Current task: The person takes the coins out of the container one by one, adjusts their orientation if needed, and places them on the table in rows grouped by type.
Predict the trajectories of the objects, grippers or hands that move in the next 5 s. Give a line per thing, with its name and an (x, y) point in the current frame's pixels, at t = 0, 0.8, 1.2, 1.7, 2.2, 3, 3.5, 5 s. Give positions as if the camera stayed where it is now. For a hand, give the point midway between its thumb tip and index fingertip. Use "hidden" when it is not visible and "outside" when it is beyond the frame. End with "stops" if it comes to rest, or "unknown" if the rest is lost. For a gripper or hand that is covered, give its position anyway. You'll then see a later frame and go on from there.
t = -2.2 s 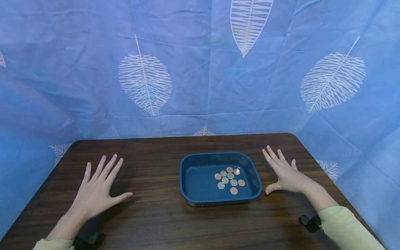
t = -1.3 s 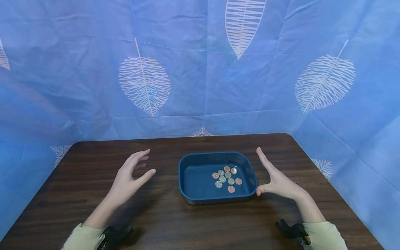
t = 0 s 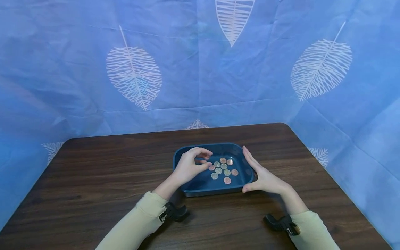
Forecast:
silver coin: (214, 176) (214, 176) (214, 176) (214, 176) (215, 178) (214, 180) (215, 176) (179, 158)
left hand: (216, 159) (223, 169) (223, 174) (223, 175) (221, 176) (220, 179) (220, 175) (182, 155)

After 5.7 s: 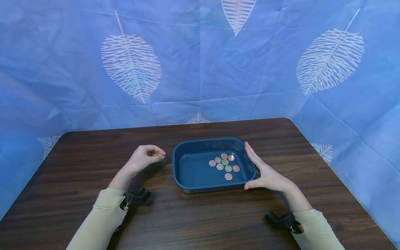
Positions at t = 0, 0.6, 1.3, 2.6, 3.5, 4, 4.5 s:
left hand: (169, 156) (169, 160) (169, 160) (169, 157) (204, 145) (222, 149) (224, 156)

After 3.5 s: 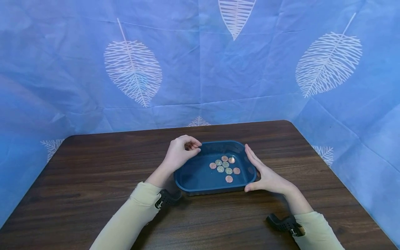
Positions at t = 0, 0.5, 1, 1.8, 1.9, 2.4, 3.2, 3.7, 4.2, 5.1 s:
copper coin: (212, 166) (212, 166) (212, 166) hidden hidden hidden (214, 166) (217, 161) (201, 161) (165, 167)
left hand: (204, 147) (222, 151) (224, 158) (221, 165) (221, 165) (220, 168) (220, 165) (221, 158) (206, 158) (171, 164)

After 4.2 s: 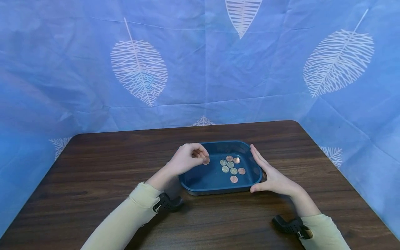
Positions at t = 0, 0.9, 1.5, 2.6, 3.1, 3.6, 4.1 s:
copper coin: (206, 160) (171, 166) (169, 175) stops
left hand: (211, 157) (176, 163) (173, 172) (173, 173) (180, 161) (204, 155) (226, 157)

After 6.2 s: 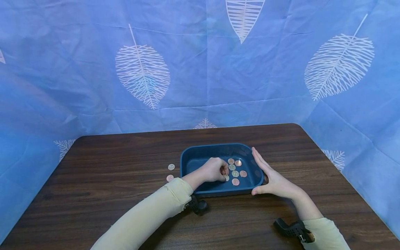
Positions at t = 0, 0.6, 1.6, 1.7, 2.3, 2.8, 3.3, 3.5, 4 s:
silver coin: (226, 178) (225, 179) (227, 160) (227, 159) (191, 153) (167, 161) (163, 167) stops
left hand: (231, 178) (231, 178) (231, 158) (230, 156) (196, 150) (172, 158) (167, 163) stops

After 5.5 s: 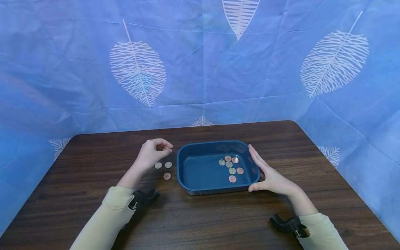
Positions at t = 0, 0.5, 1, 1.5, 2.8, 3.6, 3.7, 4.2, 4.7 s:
copper coin: (233, 178) (233, 178) (233, 178) (233, 178) (232, 181) (230, 180) (230, 179) (233, 171) (213, 157)
left hand: (177, 149) (210, 151) (230, 160) (238, 168) (238, 181) (236, 178) (236, 177) (239, 168) (219, 154)

